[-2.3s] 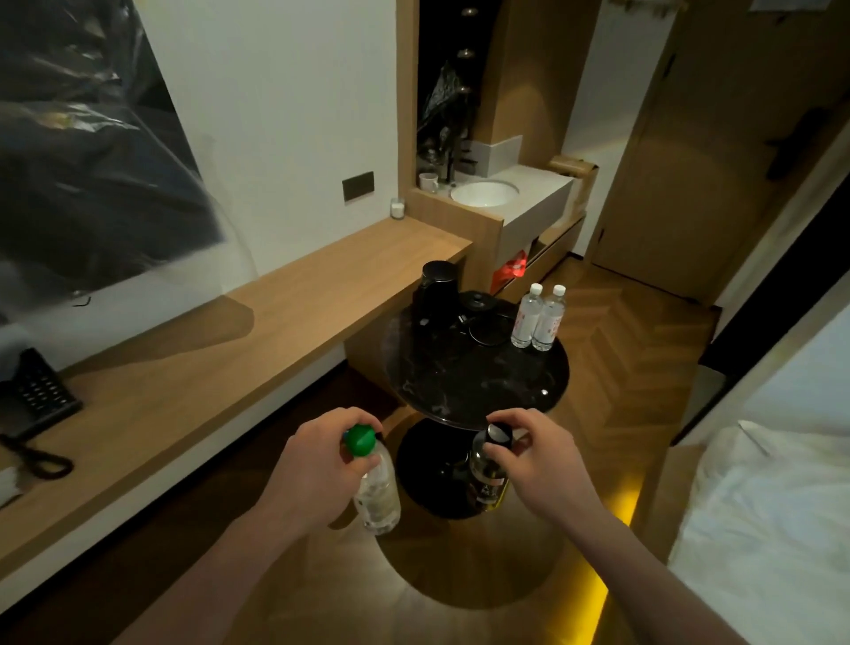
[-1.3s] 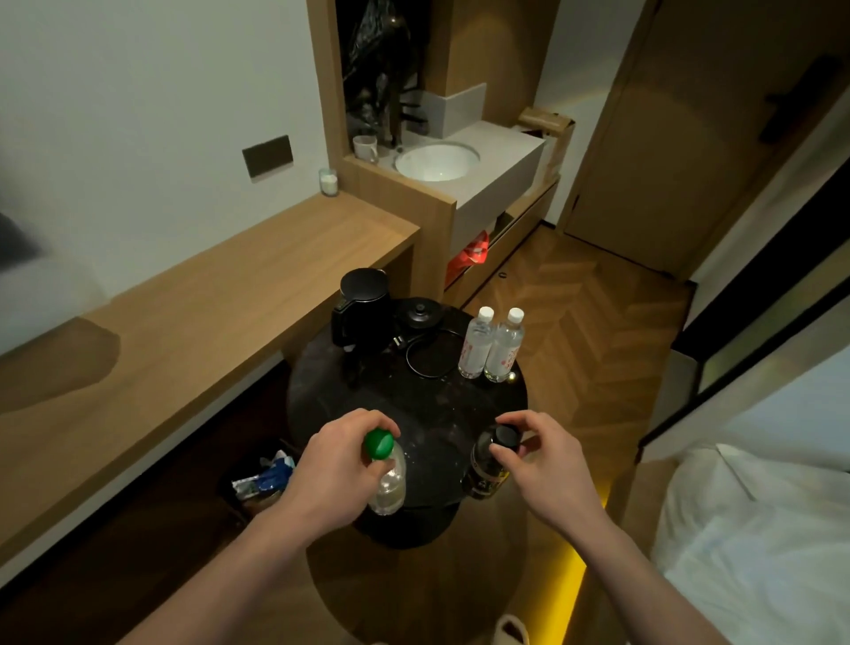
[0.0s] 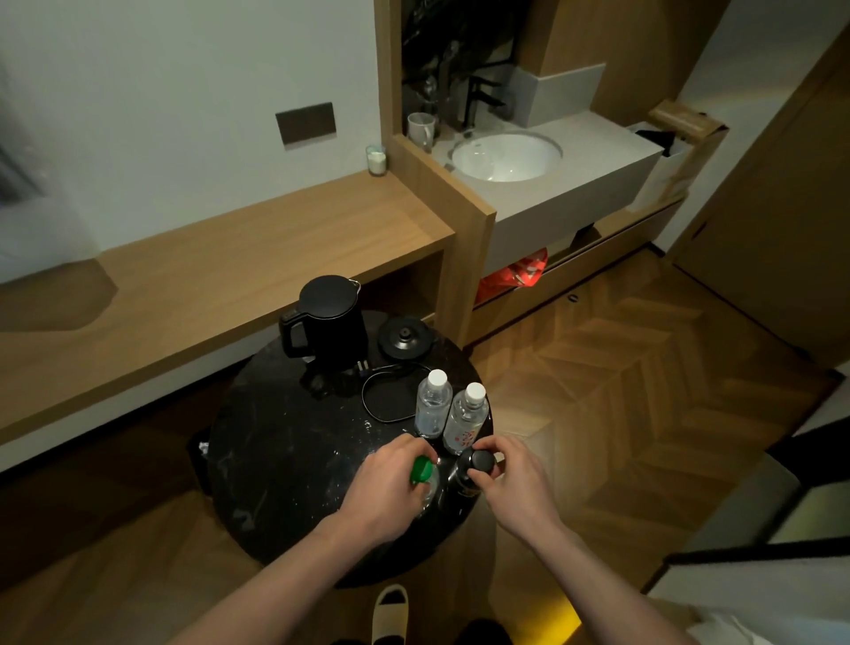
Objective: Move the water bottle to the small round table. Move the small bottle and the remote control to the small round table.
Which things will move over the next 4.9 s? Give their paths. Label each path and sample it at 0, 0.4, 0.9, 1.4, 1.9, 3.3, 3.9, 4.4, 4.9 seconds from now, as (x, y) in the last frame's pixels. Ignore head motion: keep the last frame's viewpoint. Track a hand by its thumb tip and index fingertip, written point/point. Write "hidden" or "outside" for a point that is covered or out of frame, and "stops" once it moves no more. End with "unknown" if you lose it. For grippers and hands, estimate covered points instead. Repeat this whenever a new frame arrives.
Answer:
clear water bottle with green cap: (425, 484) (436, 477) (432, 469) (436, 461) (428, 469) stops
left hand: (430, 481)/(440, 452) (448, 471)/(455, 444) (445, 464)/(438, 430) (444, 454)/(437, 425) (367, 537)/(347, 477) outside unknown
right hand: (469, 472)/(473, 451) (476, 463)/(477, 443) (489, 462)/(480, 438) (475, 460)/(470, 439) (459, 483)/(458, 446) outside outside outside outside

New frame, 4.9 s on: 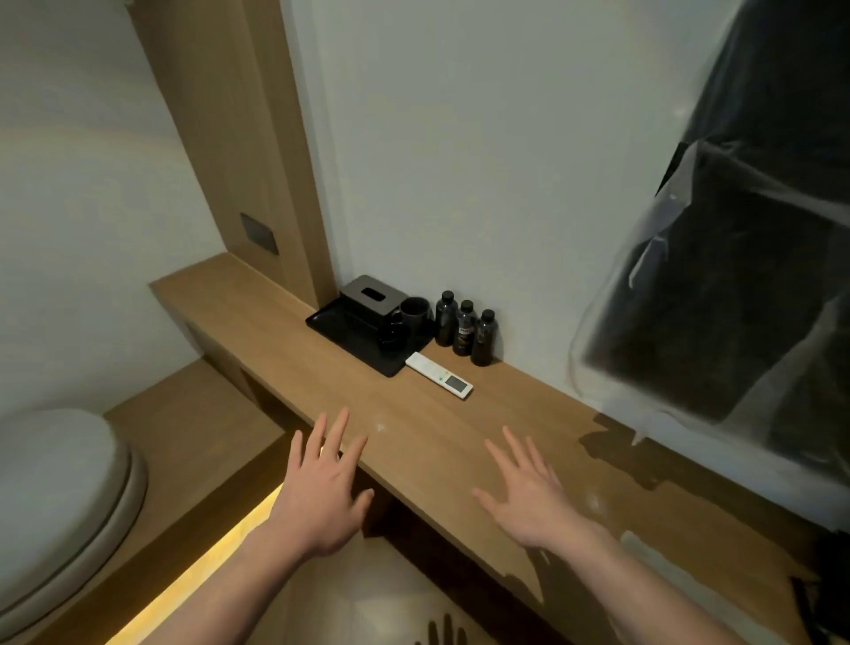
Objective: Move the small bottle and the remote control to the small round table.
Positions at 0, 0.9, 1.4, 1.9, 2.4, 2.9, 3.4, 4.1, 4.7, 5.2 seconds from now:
small dark bottle: (465, 328) (465, 328) (468, 327) (468, 323) (432, 332) (387, 404) (359, 542) outside hidden hidden
small dark bottle: (485, 338) (485, 338) (484, 335) (482, 337) (461, 356) (402, 451) outside outside hidden hidden
left hand: (379, 480)/(370, 421) (417, 318)/(429, 291) (459, 310)/(472, 296) (462, 297)/(472, 290) (427, 299)/(442, 289) (378, 368)/(398, 362) (324, 527)/(354, 524) outside unknown
right hand: (472, 484)/(486, 431) (454, 339)/(482, 319) (475, 318)/(489, 303) (481, 316)/(483, 308) (454, 330)/(459, 319) (389, 414)/(404, 409) (314, 637)/(340, 630) outside unknown

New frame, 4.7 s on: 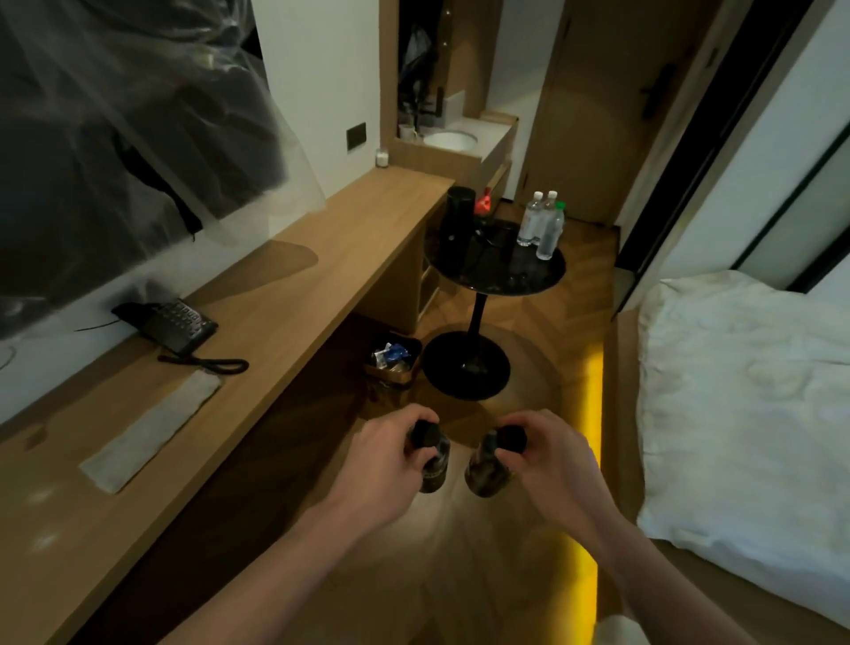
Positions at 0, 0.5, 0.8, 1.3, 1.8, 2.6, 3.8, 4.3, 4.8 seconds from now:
small dark bottle: (430, 457) (516, 354) (563, 308) (582, 262) (583, 219) (578, 205) (543, 211) stops
small dark bottle: (491, 461) (569, 358) (615, 312) (622, 256) (619, 216) (607, 196) (560, 183) (544, 189) (542, 192)
left hand: (433, 447)/(441, 412) (516, 343)/(520, 320) (557, 304)/(557, 283) (576, 256)/(577, 239) (579, 218)/(582, 203) (572, 209)/(567, 199) (540, 216)/(535, 210) stops
right hand: (497, 452)/(496, 425) (569, 353)/(568, 332) (606, 309)/(602, 291) (614, 255)/(613, 240) (614, 219)/(613, 207) (599, 203)/(596, 195) (556, 187)/(553, 182) (539, 197)/(533, 193) (537, 200)/(531, 198)

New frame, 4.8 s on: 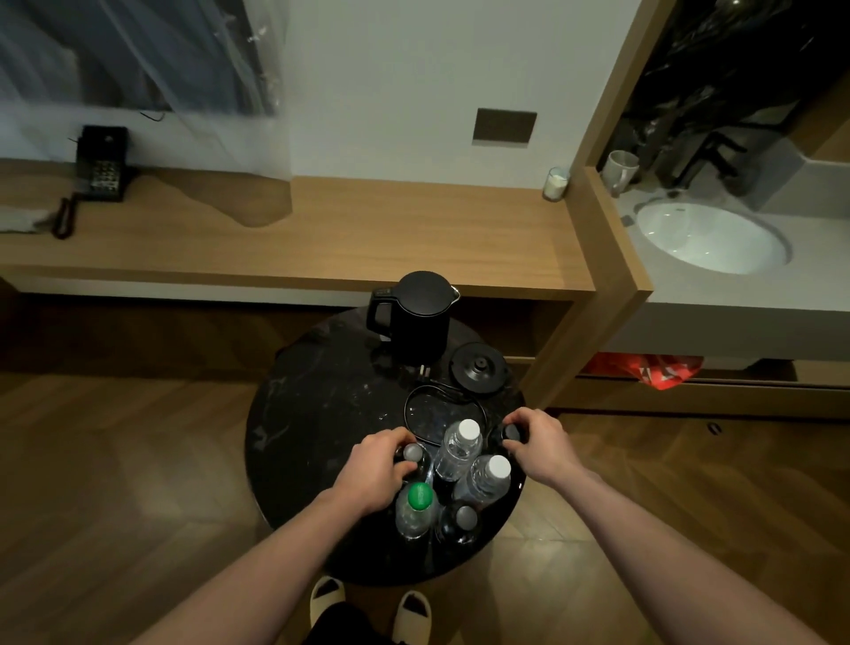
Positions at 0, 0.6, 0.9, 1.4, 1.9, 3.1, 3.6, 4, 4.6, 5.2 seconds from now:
small dark bottle: (506, 439) (477, 448) (455, 455) hidden hidden hidden hidden hidden hidden hidden
left hand: (415, 462)/(416, 443) (336, 447)/(340, 409) (166, 477)/(163, 424) outside outside outside outside outside outside outside
right hand: (504, 441)/(504, 425) (462, 412)/(460, 373) (270, 447)/(277, 390) outside/(14, 423) outside outside outside outside outside outside

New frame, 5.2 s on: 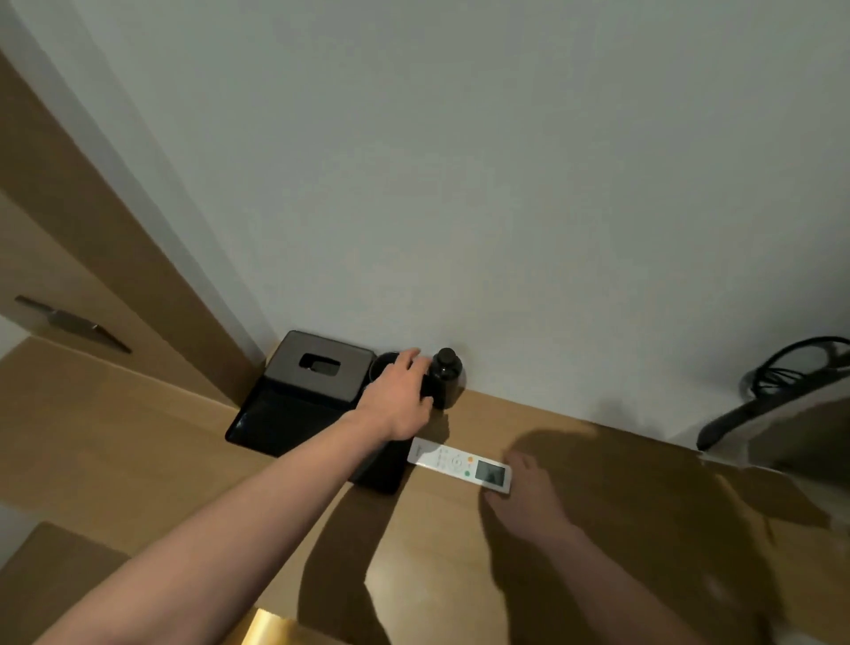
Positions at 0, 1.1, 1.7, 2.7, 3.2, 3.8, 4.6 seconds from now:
small dark bottle: (445, 378) (432, 414) (452, 554) hidden hidden hidden hidden
white remote control: (460, 465) (484, 494) outside hidden hidden hidden hidden
left hand: (430, 398)/(429, 357) (424, 404)/(435, 384) (448, 571)/(467, 546) unknown
right hand: (490, 491)/(504, 453) (510, 499)/(516, 506) outside unknown

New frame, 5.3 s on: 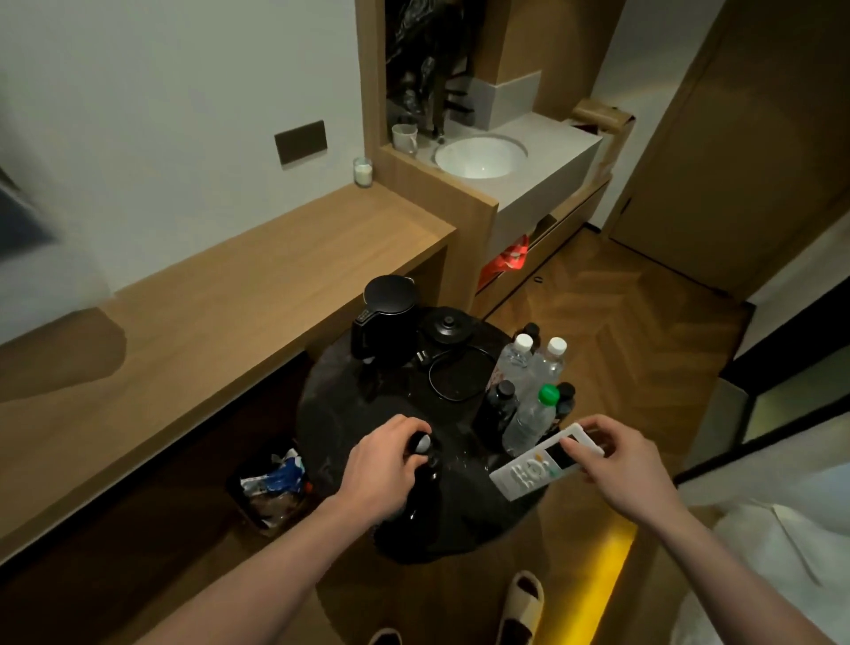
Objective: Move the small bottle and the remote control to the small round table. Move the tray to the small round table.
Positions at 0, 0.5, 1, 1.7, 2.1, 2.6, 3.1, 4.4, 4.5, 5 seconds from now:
small dark bottle: (421, 459) (487, 446) (500, 433) (501, 435) (501, 435) (501, 435) (501, 435) hidden hidden hidden
white remote control: (546, 461) (567, 340) (538, 330) (414, 450) (438, 479) (450, 484) (447, 482) hidden hidden hidden
left hand: (427, 453)/(432, 427) (502, 438)/(502, 414) (519, 426)/(507, 396) (358, 501)/(352, 469) (352, 546)/(348, 511) (375, 555)/(373, 521) (325, 616)/(307, 566) unknown
right hand: (562, 438)/(566, 434) (578, 319)/(582, 315) (549, 303)/(552, 302) (440, 439)/(447, 438) (465, 485)/(470, 487) (484, 496)/(489, 496) (431, 508)/(421, 479) outside outside unknown

